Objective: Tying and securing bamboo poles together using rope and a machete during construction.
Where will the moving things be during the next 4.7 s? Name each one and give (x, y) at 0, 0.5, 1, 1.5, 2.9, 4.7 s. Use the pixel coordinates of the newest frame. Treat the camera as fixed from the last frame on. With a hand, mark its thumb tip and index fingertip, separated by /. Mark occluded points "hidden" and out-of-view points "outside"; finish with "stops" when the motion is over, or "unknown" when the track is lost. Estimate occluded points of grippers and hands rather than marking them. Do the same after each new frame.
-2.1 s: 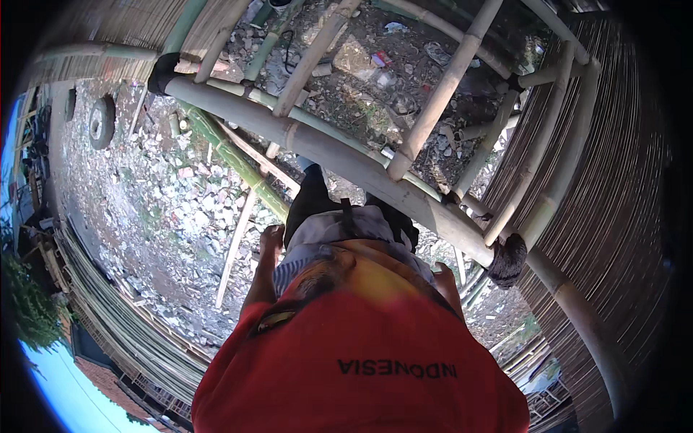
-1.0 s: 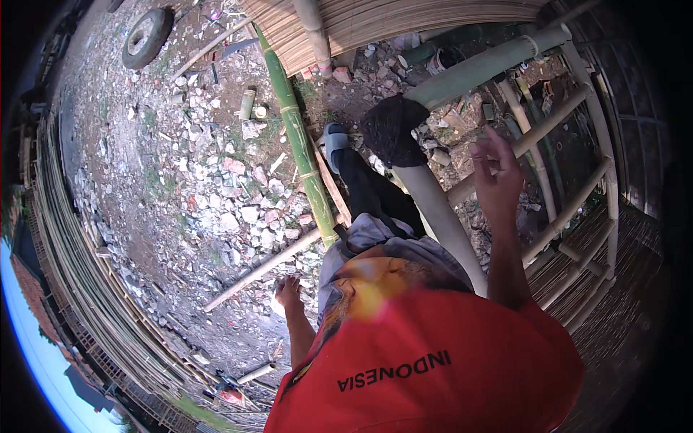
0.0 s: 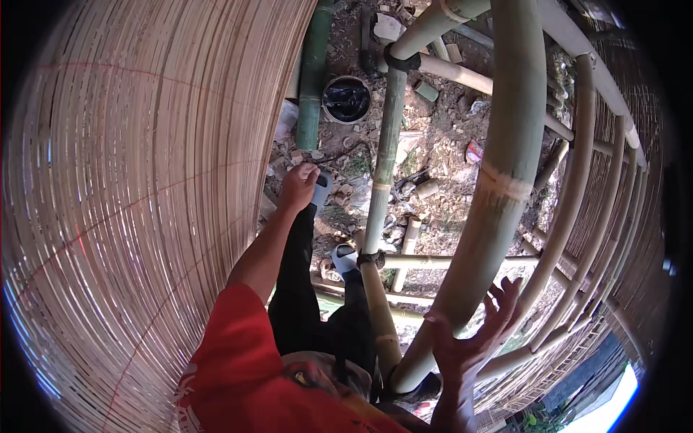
left hand: (314, 172)/(311, 170) (348, 99)/(353, 81) (354, 115)/(354, 112) (341, 118)/(341, 112) (329, 147)/(330, 150) (477, 402)/(476, 398)
right hand: (431, 313)/(509, 282) (438, 252)/(494, 225) (449, 244)/(498, 213) (452, 263)/(501, 239) (441, 258)/(516, 242) (476, 404)/(477, 402)

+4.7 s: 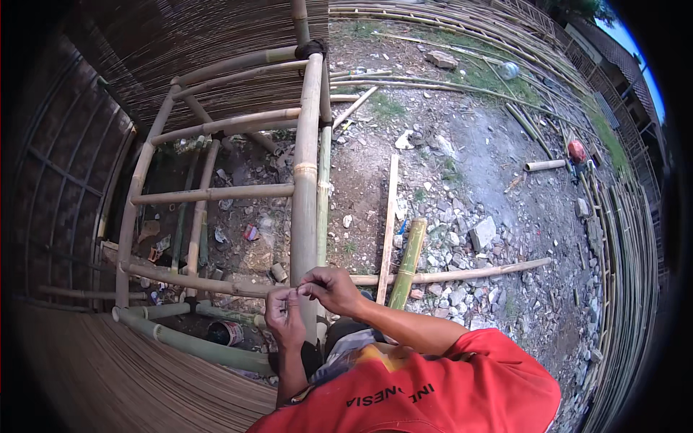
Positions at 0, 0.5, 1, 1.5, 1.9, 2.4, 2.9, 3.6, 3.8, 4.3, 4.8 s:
dark palm-fiber rope: (311, 50) (311, 50) (311, 50) (311, 50) (311, 50) (311, 50) (321, 63) (316, 54) (317, 54) (313, 85) (316, 53)
small metal nail: (297, 289) (361, 173) (365, 65) (365, 5) (350, 24) hidden hidden hidden hidden hidden hidden
left hand: (292, 295)/(291, 296) (357, 173)/(356, 170) outside (373, 5)/(363, 2) (349, 25)/(346, 23) outside outside (318, 60)/(308, 58) (322, 58)/(306, 48) (319, 68)/(306, 64) (317, 65)/(308, 61)
right hand: (301, 292)/(301, 290) (364, 177)/(364, 175) (379, 11)/(379, 2) (369, 7)/(368, 2) (350, 26)/(348, 21) (341, 76)/(342, 78) (320, 100)/(317, 108) (323, 113)/(324, 122) (320, 114)/(322, 122) (317, 114)/(321, 121) (329, 63)/(327, 66)

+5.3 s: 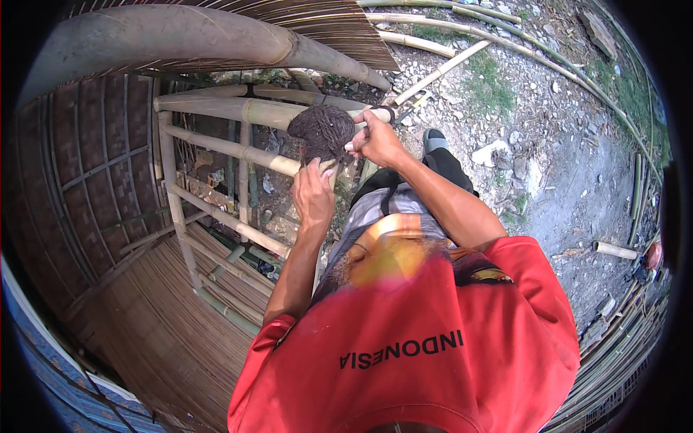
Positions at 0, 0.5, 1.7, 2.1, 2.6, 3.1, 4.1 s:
dark palm-fiber rope: (324, 132) (325, 134) (303, 137) (312, 133) (314, 132) (321, 134) (324, 132)
left hand: (328, 172)/(317, 158) (356, 183)/(346, 173) (312, 172)/(310, 172) (319, 180)/(314, 180) (315, 172)/(308, 168) (311, 179)/(305, 171) (308, 167)/(305, 141)
right hand: (352, 143)/(354, 123) (350, 144)/(354, 123) (319, 117)/(331, 97) (347, 162)/(352, 109) (347, 160)/(347, 106) (346, 163)/(353, 107) (328, 182)/(329, 177)

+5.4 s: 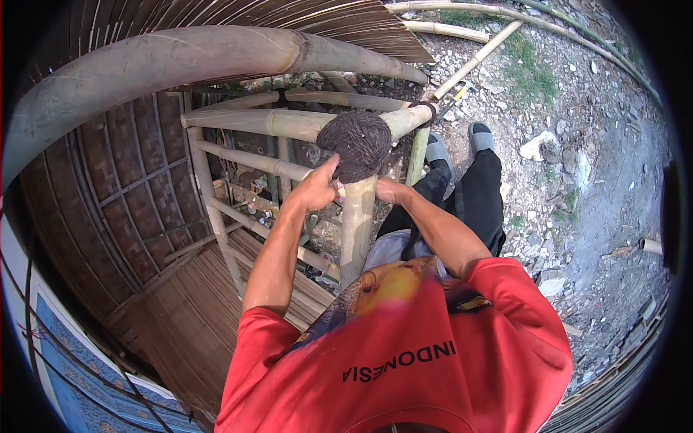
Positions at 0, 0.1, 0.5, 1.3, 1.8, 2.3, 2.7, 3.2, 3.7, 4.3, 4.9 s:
dark palm-fiber rope: (356, 144) (362, 142) (367, 142) (360, 139) (364, 133) (367, 130) (355, 139) (346, 147) (362, 149) (361, 145) (359, 122)
small metal nail: hidden hidden hidden hidden hidden hidden hidden hidden (373, 153) (364, 141) hidden
left hand: (340, 184)/(339, 155) (342, 182)/(339, 153) (350, 185)/(342, 153) (387, 161)/(341, 185) (383, 166)/(336, 187) (387, 166)/(336, 187) (384, 165)/(335, 187) (368, 171)/(333, 188) (389, 158)/(389, 165) (375, 153)/(383, 132) (377, 138)/(385, 134)
right hand: (356, 189)/(352, 187) (375, 192)/(375, 192) (401, 180)/(411, 181) (398, 176)/(402, 162) (394, 157)/(409, 145) (398, 151)/(407, 141) (398, 159)/(393, 157) (375, 153)/(367, 146) (369, 156)/(363, 147) (363, 144)/(357, 143) (349, 305)/(358, 302)

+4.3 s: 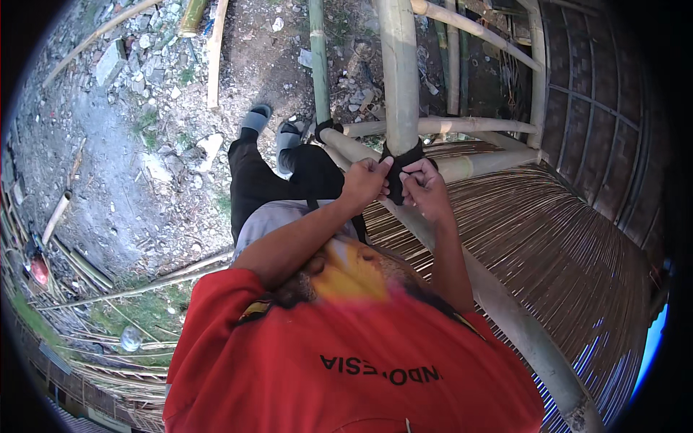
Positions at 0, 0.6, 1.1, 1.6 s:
small metal nail: (408, 425) (408, 425) (452, 419) (490, 410)
left hand: (391, 161)/(385, 176) (386, 159)/(378, 158) (384, 159)/(373, 158) (393, 163)/(382, 163)
right hand: (403, 175)/(407, 172) (447, 171)/(433, 147) (560, 422)/(545, 429) (540, 401)/(537, 412)

